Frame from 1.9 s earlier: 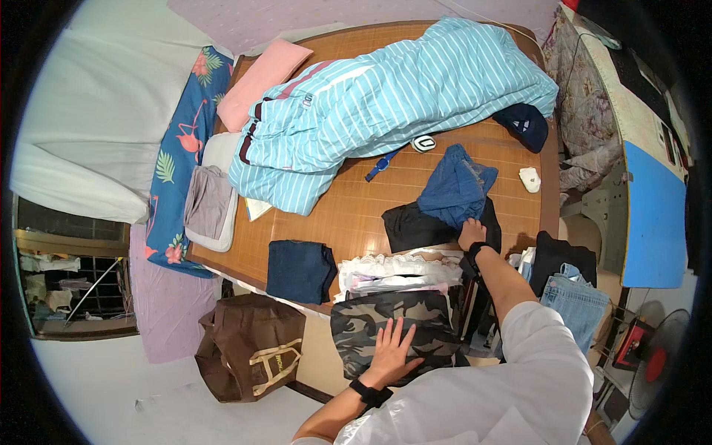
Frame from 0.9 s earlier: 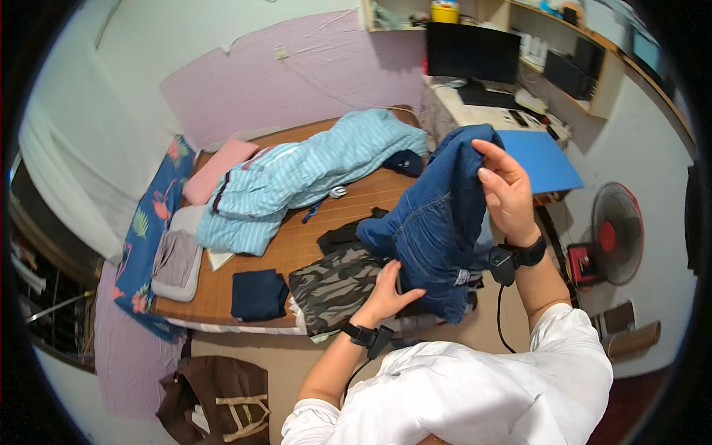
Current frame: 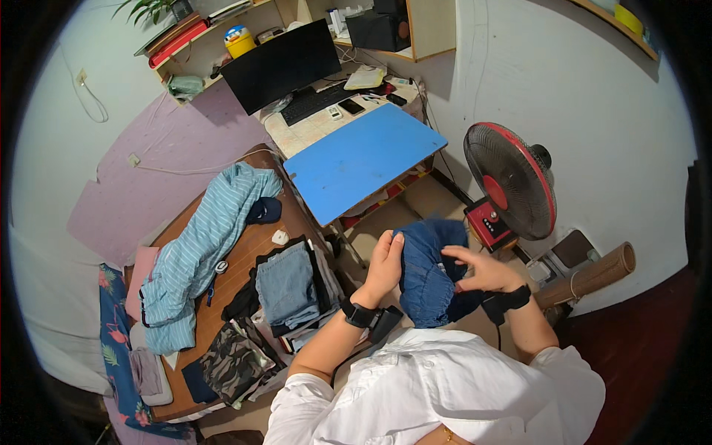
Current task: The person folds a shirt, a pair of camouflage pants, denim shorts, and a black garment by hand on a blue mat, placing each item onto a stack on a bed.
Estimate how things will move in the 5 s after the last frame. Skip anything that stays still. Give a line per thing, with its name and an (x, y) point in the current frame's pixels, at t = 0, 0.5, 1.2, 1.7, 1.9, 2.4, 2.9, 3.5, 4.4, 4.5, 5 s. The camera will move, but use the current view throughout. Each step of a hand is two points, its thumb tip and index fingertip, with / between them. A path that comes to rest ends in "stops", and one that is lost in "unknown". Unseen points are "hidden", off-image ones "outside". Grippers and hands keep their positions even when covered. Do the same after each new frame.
dark blue denim shorts: (431, 270) (405, 214) (370, 173) (368, 177) (365, 180) (356, 162) (353, 158) (355, 163) (359, 161) (360, 151) (349, 129)
left hand: (401, 237)/(408, 241) (383, 180)/(377, 193) (339, 159)/(325, 158) (330, 175)/(323, 178) (322, 176)/(315, 183) (307, 156)/(308, 159) (299, 157)/(305, 163) (302, 156)/(307, 167) (339, 165)/(340, 158) (327, 161)/(324, 155) (336, 131)/(329, 119)
right hand: (454, 288)/(444, 250) (441, 206)/(429, 198) (359, 141)/(364, 137) (377, 145)/(382, 138) (376, 151)/(378, 151) (382, 128)/(383, 129) (386, 113)/(382, 120) (378, 115)/(378, 126) (360, 144)/(357, 141) (360, 132)/(354, 129) (353, 97)/(344, 92)

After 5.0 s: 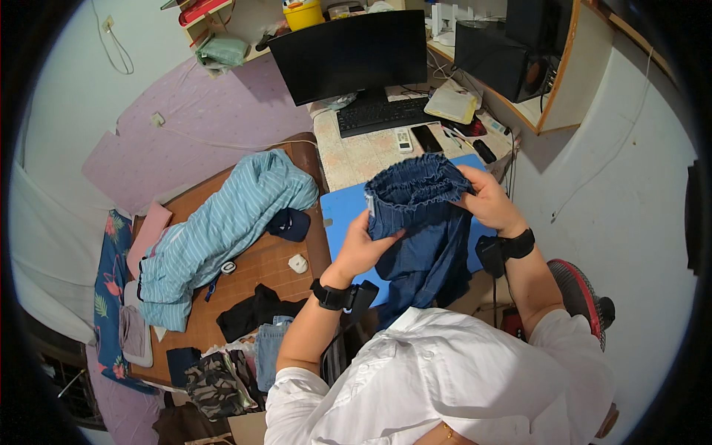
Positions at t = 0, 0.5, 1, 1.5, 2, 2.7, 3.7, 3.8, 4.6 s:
dark blue denim shorts: (423, 234) (409, 232) (381, 162) (359, 170) (395, 138) (410, 216) (410, 235) stops
left hand: (403, 237)/(398, 209) (380, 222)/(378, 205) (317, 164)/(315, 155) (285, 150)/(289, 137) (335, 117)/(336, 104) (372, 281)/(381, 268) (380, 233)/(373, 238) (378, 224)/(371, 227) (395, 263)/(383, 242)
right hand: (449, 196)/(438, 178) (438, 207)/(428, 186) (429, 101)/(416, 86) (399, 98)/(389, 97) (445, 95)/(438, 81) (448, 279)/(436, 270) (440, 213)/(446, 212) (439, 204)/(443, 200) (440, 243)/(442, 227)

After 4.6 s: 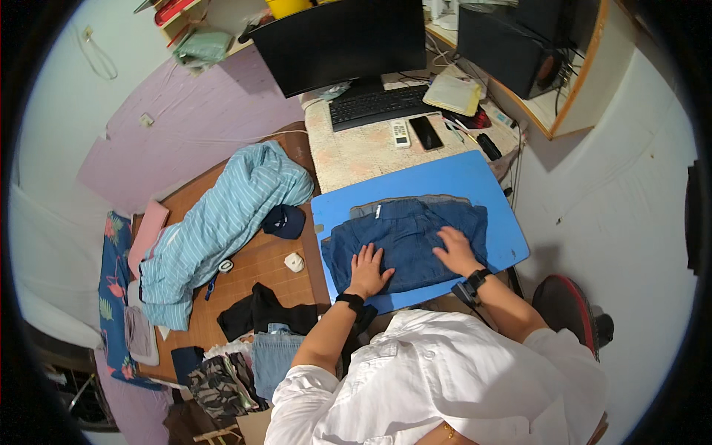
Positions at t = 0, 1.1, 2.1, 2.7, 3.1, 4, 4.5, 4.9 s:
dark blue denim shorts: (408, 245) (383, 258) (350, 405) (251, 444) (181, 401) (219, 384) stops
left hand: (390, 270)/(377, 247) (351, 280)/(346, 271) (310, 387)/(303, 370) (222, 436)/(214, 423) (164, 412)/(159, 404) (230, 401)/(216, 386) (219, 396)/(213, 388) (210, 380)/(207, 376)
right hand: (438, 251)/(441, 233) (450, 242)/(452, 226) (406, 390)/(396, 365) outside/(262, 427) (201, 392)/(196, 381) (260, 382)/(269, 369) (258, 331)/(267, 327) (275, 321)/(284, 314)

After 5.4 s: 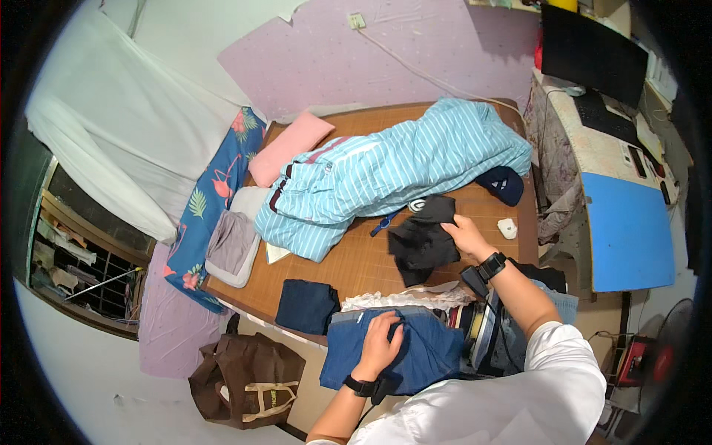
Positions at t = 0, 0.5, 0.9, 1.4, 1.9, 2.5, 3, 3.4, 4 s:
black pants: (423, 239) (496, 384) hidden hidden hidden (662, 257) (627, 251) (620, 248) (624, 245)
left hand: (401, 329)/(397, 320) (449, 358)/(425, 324) (497, 383)/(505, 364) (607, 413)/(615, 408) (622, 374)/(626, 367) (634, 288)/(632, 284) (611, 253)/(599, 254) (594, 246)/(576, 239) (603, 224)/(599, 223)
right hand: (443, 226)/(442, 227) (622, 419)/(640, 378) unknown

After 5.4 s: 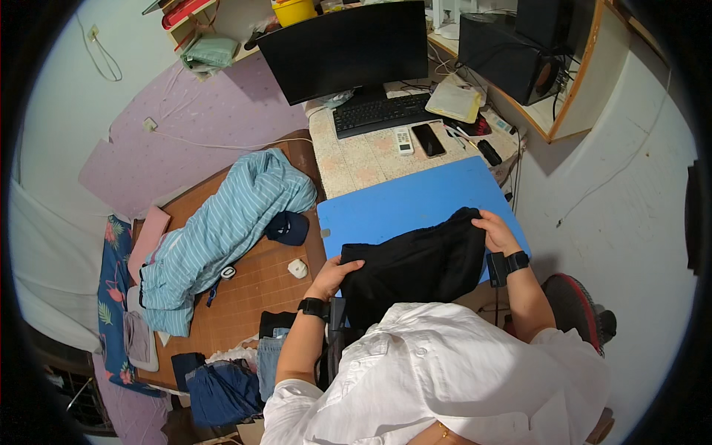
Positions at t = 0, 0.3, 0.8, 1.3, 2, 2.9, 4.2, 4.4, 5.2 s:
black pants: (412, 267) (413, 270) (410, 272) (411, 281) (409, 287) (384, 318) (312, 338) (298, 322) (325, 219)
left hand: (361, 260)/(362, 258) (366, 261)/(365, 252) (369, 250)/(367, 252) (402, 252)/(400, 253) (400, 261)/(396, 257) (342, 322)/(343, 308) (262, 313)/(258, 286) (278, 320)/(277, 301) (265, 215)/(271, 204)
right hand: (472, 221)/(465, 213) (472, 234)/(464, 224) (457, 234)/(456, 235) (412, 252)/(419, 246) (406, 274)/(399, 264) (404, 312)/(398, 295) (301, 316)/(293, 301) (271, 303)/(262, 292) (362, 204)/(341, 185)

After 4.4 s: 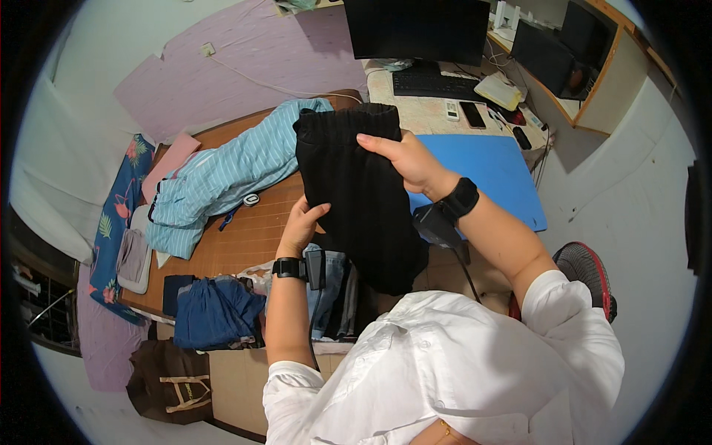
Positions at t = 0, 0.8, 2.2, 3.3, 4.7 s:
black pants: (358, 195) (406, 112) (434, 119) (451, 190) (448, 178)
left hand: (328, 204)/(329, 189) (343, 110)/(349, 105) (339, 152)/(341, 142) (404, 165)/(404, 160) (468, 210)/(463, 182)
right hand: (363, 140)/(351, 137) (454, 85)/(437, 75) (519, 79)/(509, 77) (533, 196)/(530, 205) (533, 175)/(523, 174)

